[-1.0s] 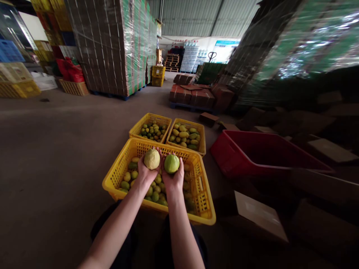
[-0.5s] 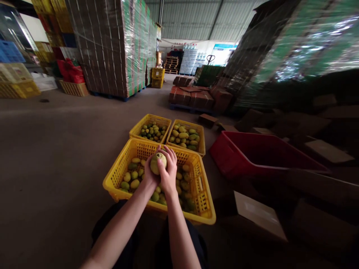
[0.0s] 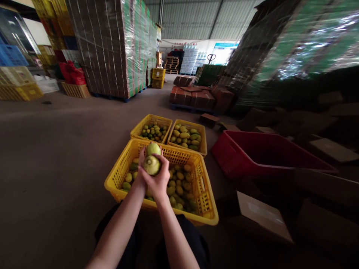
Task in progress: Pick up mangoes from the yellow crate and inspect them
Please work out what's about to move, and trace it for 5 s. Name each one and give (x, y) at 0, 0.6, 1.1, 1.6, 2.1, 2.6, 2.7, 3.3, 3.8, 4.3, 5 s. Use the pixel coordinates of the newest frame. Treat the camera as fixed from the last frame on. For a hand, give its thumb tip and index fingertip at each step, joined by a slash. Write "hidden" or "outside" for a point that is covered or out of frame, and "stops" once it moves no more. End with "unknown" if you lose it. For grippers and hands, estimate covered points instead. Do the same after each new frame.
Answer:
pale yellow mango: (151, 165) (160, 166) (167, 166) (164, 161) (168, 160) (169, 158) (170, 158) (176, 165) (173, 163) (176, 161) (176, 164)
green mango: (154, 149) (153, 159) (152, 161) (150, 156) (149, 153) (150, 151) (150, 152) (147, 159) (148, 158) (151, 152) (145, 153)
left hand: (146, 153)/(148, 147) (149, 147)/(154, 150) (147, 147)/(149, 152) (145, 151)/(149, 146) (146, 151)/(153, 146) (146, 147)/(154, 143) (145, 147)/(153, 144) (147, 147)/(150, 149) (145, 152)/(149, 147) (146, 145)/(152, 144) (140, 145)/(146, 139)

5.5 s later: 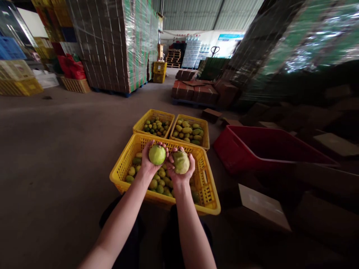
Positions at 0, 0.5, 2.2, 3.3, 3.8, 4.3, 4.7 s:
pale yellow mango: (181, 162) (176, 156) (192, 155) (188, 130) stops
green mango: (157, 155) (156, 149) (148, 156) hidden hidden hidden hidden
left hand: (154, 141)/(158, 141) (150, 142)/(155, 135) (141, 135)/(142, 136) (147, 202)/(144, 201) (133, 175)/(135, 176) (130, 177)/(131, 174) (133, 178)/(133, 178)
right hand: (188, 153)/(182, 149) (182, 151)/(182, 148) (204, 156)/(201, 154) unknown

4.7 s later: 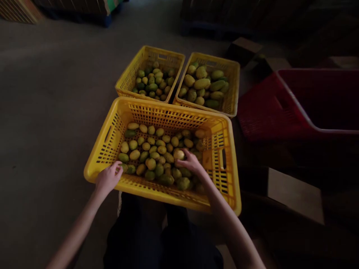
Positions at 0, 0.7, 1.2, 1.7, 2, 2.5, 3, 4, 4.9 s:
small yellow mango: (179, 155) (219, 185) (222, 187) (243, 195) hidden (198, 175) (214, 215) (170, 153) (172, 156)
large yellow-green mango: hidden hidden hidden (180, 142) (169, 132) (151, 146) (155, 163) (135, 154) (131, 149)
left hand: (120, 167)/(122, 165) (184, 153)/(180, 156) (181, 151)/(176, 152) (179, 145)/(178, 133) (160, 128)/(169, 113) (136, 139)/(142, 128) (141, 140)/(149, 135) (128, 128)/(133, 136) (121, 133)/(129, 131)
right hand: (175, 162)/(179, 152) (205, 180)/(232, 181) (207, 181)/(235, 181) (227, 187)/(260, 178) unknown

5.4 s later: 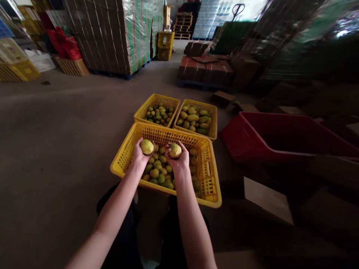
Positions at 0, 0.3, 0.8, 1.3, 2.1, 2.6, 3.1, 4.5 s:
small yellow mango: (175, 150) (176, 150) (176, 140) (156, 137) (145, 137) (155, 139) hidden (147, 139)
large yellow-green mango: (147, 146) (147, 147) (152, 146) (145, 146) (166, 140) (181, 142) (170, 143) (172, 144)
left hand: (143, 137)/(145, 138) (144, 138)/(146, 139) (149, 133)/(156, 132) (136, 144)/(150, 135) (152, 141)/(138, 129) (160, 140)/(154, 132) unknown
right hand: (176, 141)/(174, 142) (179, 143)/(176, 142) (170, 136)/(176, 131) (138, 151)/(143, 136) (153, 143)/(167, 132) (168, 147)/(182, 132) (177, 133)/(169, 138) (175, 137)/(172, 136)

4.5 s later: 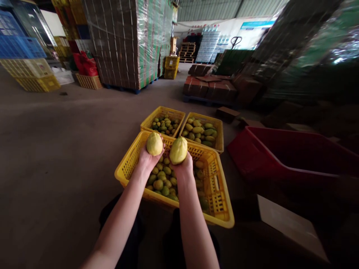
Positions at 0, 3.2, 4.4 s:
small yellow mango: (154, 144) (158, 150) (156, 151)
left hand: (152, 140)/(158, 133) (154, 137)/(159, 139) (151, 145)/(154, 144)

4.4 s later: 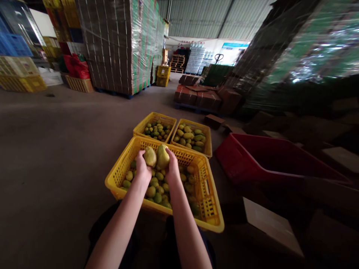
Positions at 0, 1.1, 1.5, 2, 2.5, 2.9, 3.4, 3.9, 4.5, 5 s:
small yellow mango: (150, 156) (154, 159) (153, 154) (154, 154) (154, 155) (154, 155) (154, 153) (156, 163) (161, 142) (163, 133)
large yellow-green mango: hidden (175, 157) (172, 158) (171, 160) (170, 161) (170, 161) (173, 158) (176, 166) (195, 159) (223, 165)
left hand: (144, 151)/(148, 150) (149, 152)/(151, 149) (146, 147)/(154, 146) (148, 147)/(156, 144) (148, 148)/(157, 144) (147, 149)/(156, 146) (147, 148)/(156, 146) (147, 145)/(158, 144) unknown

